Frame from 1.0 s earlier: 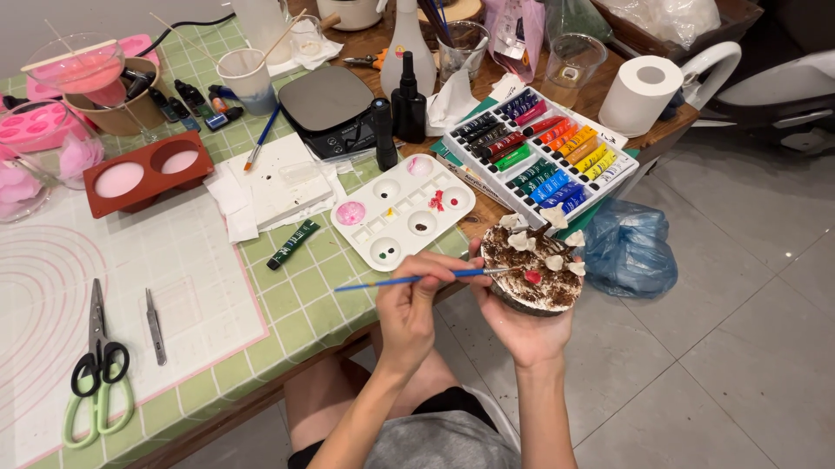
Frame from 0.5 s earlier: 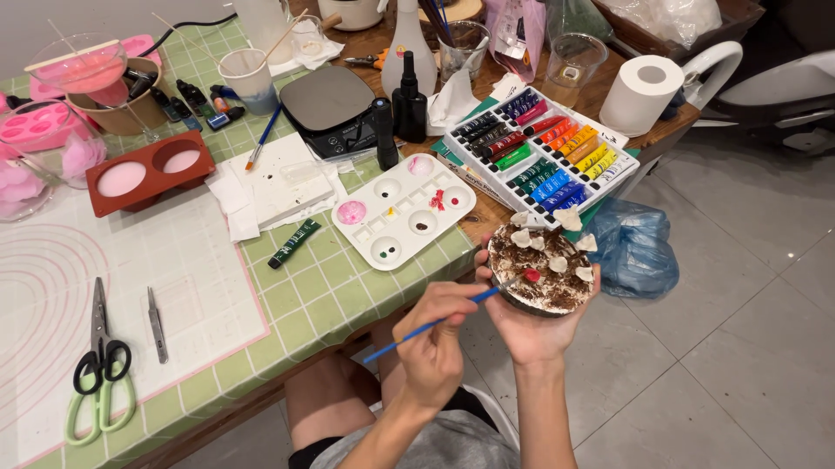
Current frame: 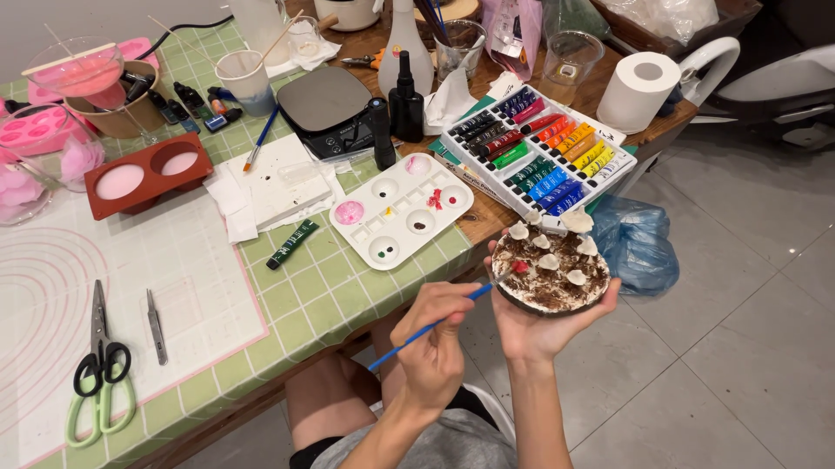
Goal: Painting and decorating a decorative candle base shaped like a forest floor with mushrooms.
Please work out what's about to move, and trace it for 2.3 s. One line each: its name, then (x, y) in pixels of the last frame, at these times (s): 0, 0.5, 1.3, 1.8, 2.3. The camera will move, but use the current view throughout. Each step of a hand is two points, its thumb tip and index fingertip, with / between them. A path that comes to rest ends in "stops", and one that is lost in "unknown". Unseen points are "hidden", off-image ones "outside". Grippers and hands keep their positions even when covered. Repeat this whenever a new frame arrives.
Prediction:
thin blue paintbrush: (441, 320) (444, 321) (490, 346) (481, 362) (442, 337)
left hand: (458, 302)/(464, 302) (471, 297)/(470, 298) (504, 330)/(495, 314) (494, 343)/(489, 325) (472, 331)/(472, 319)
right hand: (622, 283)/(548, 223) (619, 283)/(560, 224) (609, 289)/(568, 234) (619, 283)/(558, 225) (600, 256)/(514, 223)

